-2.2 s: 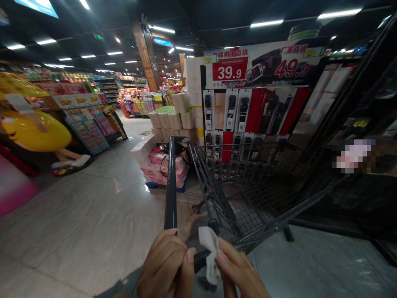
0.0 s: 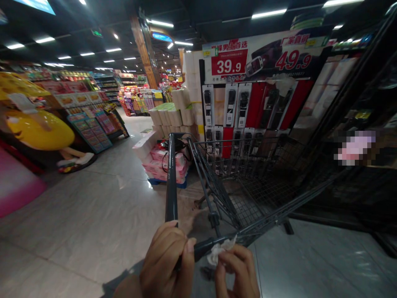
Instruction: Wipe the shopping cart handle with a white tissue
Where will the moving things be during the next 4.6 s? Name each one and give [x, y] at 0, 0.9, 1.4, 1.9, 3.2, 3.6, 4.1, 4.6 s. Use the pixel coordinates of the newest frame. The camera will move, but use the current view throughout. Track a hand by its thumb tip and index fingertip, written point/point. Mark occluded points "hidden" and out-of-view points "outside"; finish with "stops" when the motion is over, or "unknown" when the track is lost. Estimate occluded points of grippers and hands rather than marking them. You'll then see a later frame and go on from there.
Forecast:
crumpled white tissue: [221, 250] [237, 251] [232, 242] [245, 228] [240, 216] [241, 212] [239, 226] [261, 220]
dark metal shopping cart: [239, 190] [239, 189] [237, 188] [240, 190] [234, 191] [234, 190] [231, 193] [225, 196]
left hand: [186, 243]/[194, 259] [185, 244]/[193, 255] [180, 236]/[187, 244] [231, 252]/[236, 238] [225, 226]/[226, 223] [225, 230]/[225, 225] [211, 240]/[210, 232] [191, 241]/[195, 236]
right hand: [226, 264]/[221, 261] [237, 264]/[238, 259] [234, 249]/[231, 244] [250, 243]/[248, 226] [250, 231]/[243, 213] [254, 231]/[242, 211] [247, 235]/[235, 221] [266, 228]/[258, 216]

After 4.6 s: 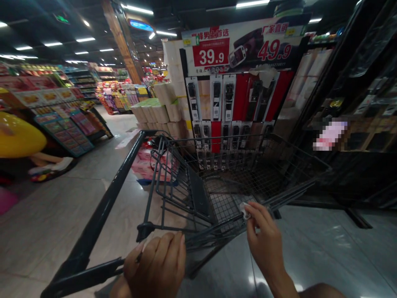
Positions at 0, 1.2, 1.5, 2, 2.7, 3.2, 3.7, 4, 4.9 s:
crumpled white tissue: [246, 210] [239, 223] [236, 225] [240, 222] [239, 226] [240, 227] [229, 224] [229, 220] [225, 224]
left hand: [175, 240]/[179, 235] [197, 235]/[196, 229] [200, 232]/[198, 228] [202, 231]/[199, 226] [204, 231]/[201, 227] [211, 223]/[207, 219] [212, 221]/[208, 214] stops
right hand: [251, 218]/[243, 207] [242, 230]/[239, 225] [235, 228]/[234, 225] [241, 228]/[239, 224] [241, 233]/[244, 220] [238, 232]/[238, 227] [230, 227]/[229, 224] [231, 227]/[231, 218] [226, 228]/[226, 221]

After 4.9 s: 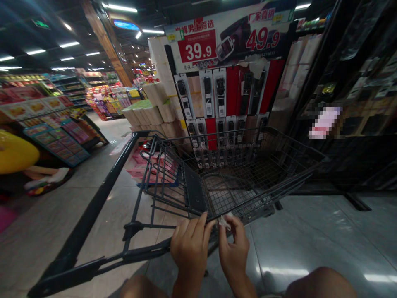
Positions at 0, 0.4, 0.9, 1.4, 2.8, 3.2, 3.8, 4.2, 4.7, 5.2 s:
crumpled white tissue: [225, 222] [223, 223] [227, 220] [230, 222] [239, 217] [231, 217] [212, 211] [223, 208] [188, 227] [200, 220]
dark metal shopping cart: [207, 190] [207, 189] [207, 188] [207, 188] [208, 190] [207, 188] [205, 187] [205, 188] [203, 193] [195, 193]
left hand: [210, 221]/[206, 214] [209, 221]/[205, 214] [209, 221]/[205, 215] [208, 220]/[204, 216] [207, 220]/[204, 215] [207, 219]/[204, 215] [206, 223]/[205, 216] [178, 240]/[181, 229] [173, 240]/[181, 228] [150, 252]/[142, 233]
right hand: [225, 226]/[225, 219] [224, 227]/[221, 225] [228, 227]/[229, 221] [232, 225]/[229, 223] [241, 218]/[240, 217] [230, 217]/[227, 218] [225, 222]/[213, 210] [234, 217]/[222, 207] [200, 237]/[188, 225] [210, 228]/[201, 221]

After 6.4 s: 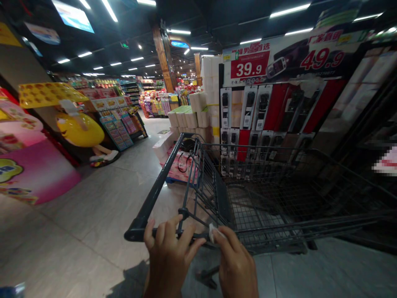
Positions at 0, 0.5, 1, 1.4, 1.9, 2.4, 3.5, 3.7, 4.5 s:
crumpled white tissue: [213, 233] [213, 232] [209, 236] [237, 234] [218, 241] [228, 244] [223, 245] [233, 244] [232, 243]
right hand: [228, 249]/[212, 233] [228, 248]/[213, 233] [219, 250]/[207, 234] [241, 254]/[235, 238] [220, 253]/[216, 246] [227, 253]/[228, 243] [225, 250]/[220, 254] [235, 251]/[230, 257] [236, 250]/[232, 257]

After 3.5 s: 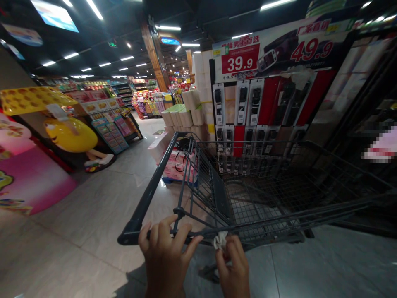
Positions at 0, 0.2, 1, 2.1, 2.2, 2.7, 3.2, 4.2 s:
crumpled white tissue: [220, 241] [231, 240] [230, 239] [239, 236] [241, 238] [235, 238] [231, 235] [235, 232]
left hand: [197, 233]/[189, 229] [196, 233]/[189, 230] [197, 235]/[194, 225] [202, 232]/[202, 228] [203, 232]/[201, 227] [201, 230]/[199, 230] [220, 253]/[224, 239] [219, 230]/[217, 222]
right hand: [223, 246]/[218, 251] [232, 246]/[228, 253] [233, 245]/[229, 252] [241, 243]/[239, 250] [243, 244]/[239, 250] [237, 246]/[234, 250] [233, 241]/[228, 240] [236, 237]/[234, 234]

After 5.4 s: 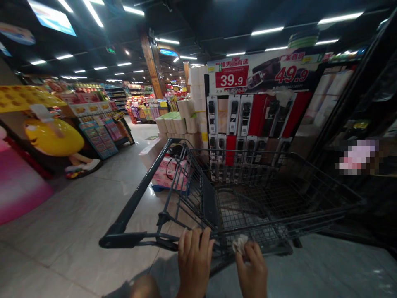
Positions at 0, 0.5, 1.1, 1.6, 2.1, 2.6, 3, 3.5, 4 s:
crumpled white tissue: [240, 243] [244, 237] [255, 240] [254, 233] [258, 235] [251, 234] [251, 233] [263, 234] [257, 238]
left hand: [208, 237]/[209, 230] [208, 238]/[208, 230] [214, 243]/[212, 229] [221, 234]/[216, 226] [220, 234]/[216, 225] [220, 233]/[215, 226] [220, 233]/[215, 226] [212, 237]/[211, 227] [209, 239]/[206, 227]
right hand: [238, 248]/[237, 250] [242, 241]/[241, 240] [253, 244]/[253, 246] [251, 236]/[250, 235] [257, 240]/[253, 239] [253, 239]/[248, 240] [254, 242]/[250, 242] [262, 240]/[266, 228] [261, 245]/[254, 235]

